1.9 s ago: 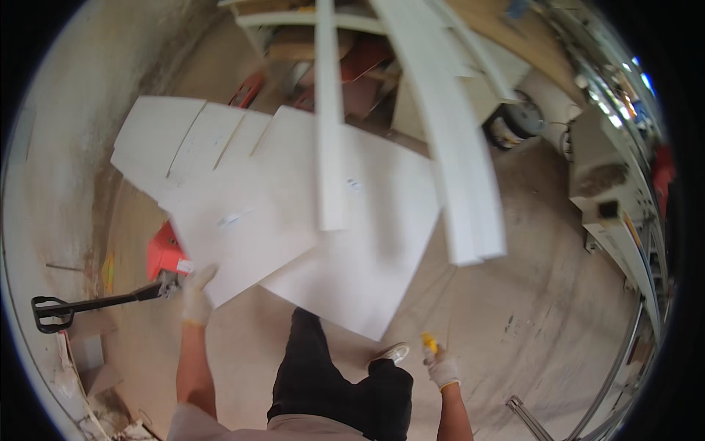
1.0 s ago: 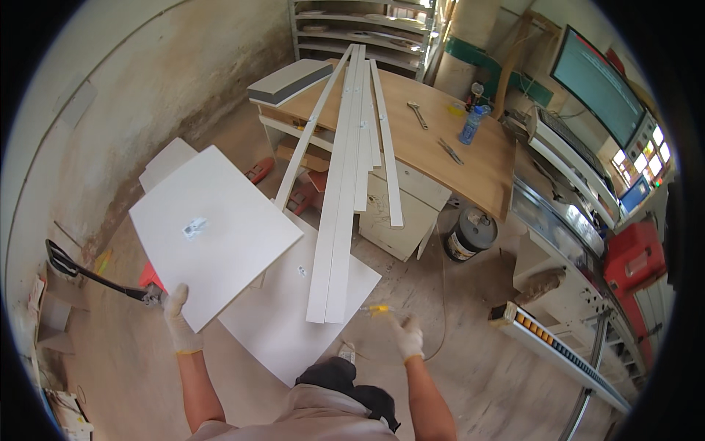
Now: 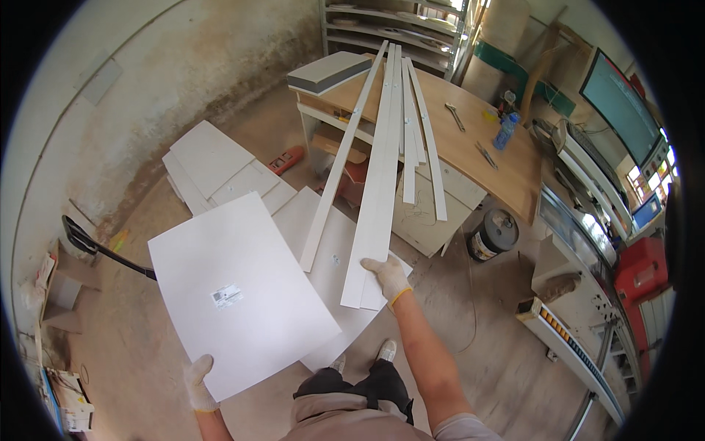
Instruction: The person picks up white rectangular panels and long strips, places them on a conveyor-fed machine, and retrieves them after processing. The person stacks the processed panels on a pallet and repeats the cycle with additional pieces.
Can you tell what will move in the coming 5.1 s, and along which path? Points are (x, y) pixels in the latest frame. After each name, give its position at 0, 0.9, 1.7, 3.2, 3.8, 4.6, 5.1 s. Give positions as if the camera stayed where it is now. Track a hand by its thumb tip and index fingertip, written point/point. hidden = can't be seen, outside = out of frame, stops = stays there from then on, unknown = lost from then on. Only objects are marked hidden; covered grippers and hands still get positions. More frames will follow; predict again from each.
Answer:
large white labelled panel: (237, 293) (424, 280) (555, 259) (568, 253) stops
long white strip: (343, 151) (343, 151) (343, 151) (352, 141) (367, 173) (379, 180) (376, 181)
pair of long white strips: (381, 171) (383, 144) (383, 144) (382, 157) (380, 161) (387, 170) (397, 171)
left hand: (207, 359)/(201, 333) (361, 309)/(362, 282) (534, 263)/(528, 265) (333, 239)/(315, 250) (358, 308)/(335, 304) (369, 269)/(344, 275) (365, 264)/(357, 275)
right hand: (363, 262)/(366, 256) (540, 323)/(542, 322) (568, 301)/(566, 294) (357, 279)/(377, 255) (339, 228)/(348, 235) (375, 235)/(389, 245) (380, 250)/(394, 258)

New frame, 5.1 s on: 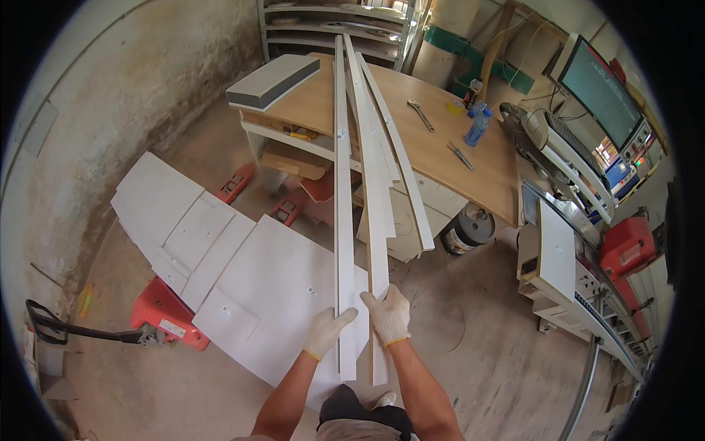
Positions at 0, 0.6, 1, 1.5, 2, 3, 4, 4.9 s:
long white strip: (344, 204) (354, 214) (391, 236) (422, 368) outside (539, 438) (545, 399) (534, 405)
pair of long white strips: (376, 204) (359, 225) (394, 242) (422, 359) outside outside (568, 410) (562, 420)
left hand: (353, 311)/(344, 319) (362, 319)/(354, 331) (380, 330)/(378, 335) (365, 192)/(373, 196) (522, 366)/(516, 344) outside (531, 427)/(521, 431) (527, 425)/(517, 430)
right hand: (366, 294)/(382, 297) (355, 270)/(371, 274) (388, 329)/(393, 327) outside outside unknown

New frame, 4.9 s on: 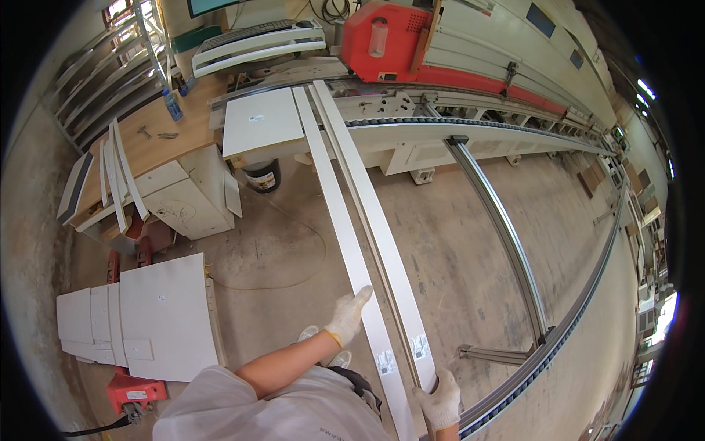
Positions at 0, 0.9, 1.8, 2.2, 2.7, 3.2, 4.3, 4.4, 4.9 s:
long white strip: (355, 259) (354, 239) (339, 164) (328, 156) (329, 149) (327, 142) stops
pair of long white strips: (391, 254) (382, 233) (354, 154) (344, 142) (343, 135) (339, 127) stops
left hand: (370, 286)/(373, 297) (324, 272)/(325, 274) (239, 147)/(244, 155) (234, 154)/(238, 165) (239, 151)/(241, 164) (241, 146)/(244, 160) stops
right hand: (416, 390)/(434, 372) (434, 338)/(445, 326) (334, 124)/(352, 118) (331, 125)/(335, 132) (334, 126)/(340, 134) (334, 126)/(338, 134) (333, 127)/(338, 136) (333, 126)/(338, 135) (336, 132)/(341, 140)

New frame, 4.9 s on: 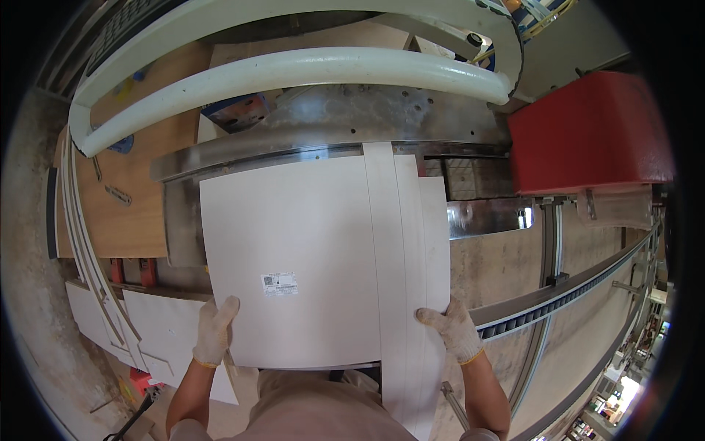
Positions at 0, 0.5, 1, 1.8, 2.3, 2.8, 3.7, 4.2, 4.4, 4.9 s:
large white labelled panel: (293, 265) (289, 262) (287, 262) (316, 263) (466, 273) (537, 270) (608, 245) (604, 181) (600, 186) (637, 238)
long white strip: (393, 276) (394, 276) (395, 276) (407, 271) (481, 297) (521, 294) (587, 336) (618, 323) stops
pair of long white strips: (427, 276) (431, 273) (433, 273) (437, 269) (494, 299) (530, 291) (590, 335) (621, 324) stops
left hand: (232, 298)/(243, 294) (228, 296)/(240, 292) (227, 291)/(239, 294) (242, 298)/(252, 292) (341, 289)/(339, 276) (424, 278)/(416, 278) (531, 206)/(516, 215) (556, 153)/(534, 161) (564, 151)/(551, 160) (522, 306)/(507, 308)
right hand: (419, 314)/(419, 298) (418, 311)/(421, 298) (418, 304)/(418, 295) (438, 290)/(440, 284) (505, 269)/(498, 265) (538, 256)/(534, 250) (584, 213)/(579, 217) (582, 199)/(585, 197) (560, 280)/(560, 279) (454, 359)/(459, 352)

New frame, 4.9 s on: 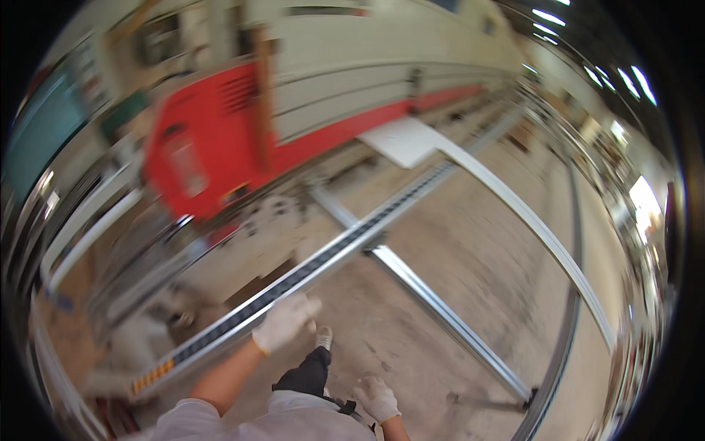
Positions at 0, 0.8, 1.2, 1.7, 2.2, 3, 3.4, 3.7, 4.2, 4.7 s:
left hand: (315, 309)/(313, 320) outside outside unknown
right hand: (357, 389)/(366, 380) (223, 433)/(213, 422) outside outside outside outside outside outside outside outside

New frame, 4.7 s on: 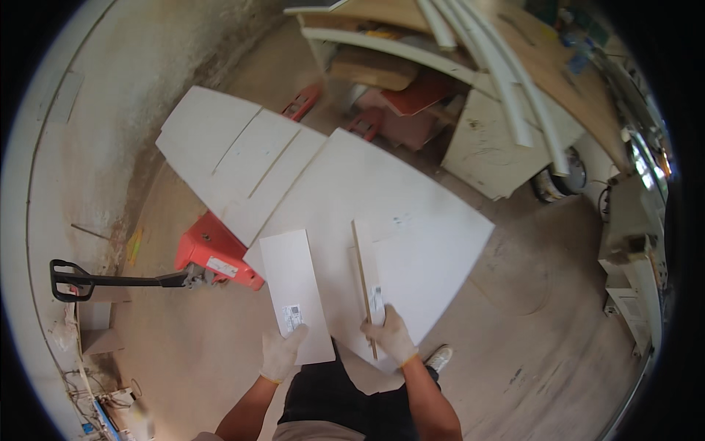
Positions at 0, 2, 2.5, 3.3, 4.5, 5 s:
small white rectangular panel: (295, 295) (389, 261) (509, 142) (452, 150) (459, 177) (488, 182)
short narrow white strip: (363, 287) (395, 264) (476, 119) (506, 62) (453, 42) (475, 52)
thin white strip: (509, 48) (509, 48) (509, 48) (484, 20) (505, 45) (505, 45)
bunch of narrow white strips: (471, 36) (471, 36) (471, 36) (471, 36) (451, 6) (471, 22)
left hand: (305, 333)/(303, 327) (401, 309)/(386, 327) (472, 242)/(449, 254) (424, 228)/(413, 225) (429, 257)/(402, 252) (446, 256)/(414, 249)
right hand: (363, 323)/(376, 317) (407, 307)/(412, 302) (508, 215)/(482, 198) (525, 110)/(536, 108) (455, 72)/(479, 60) (477, 69)/(484, 70)

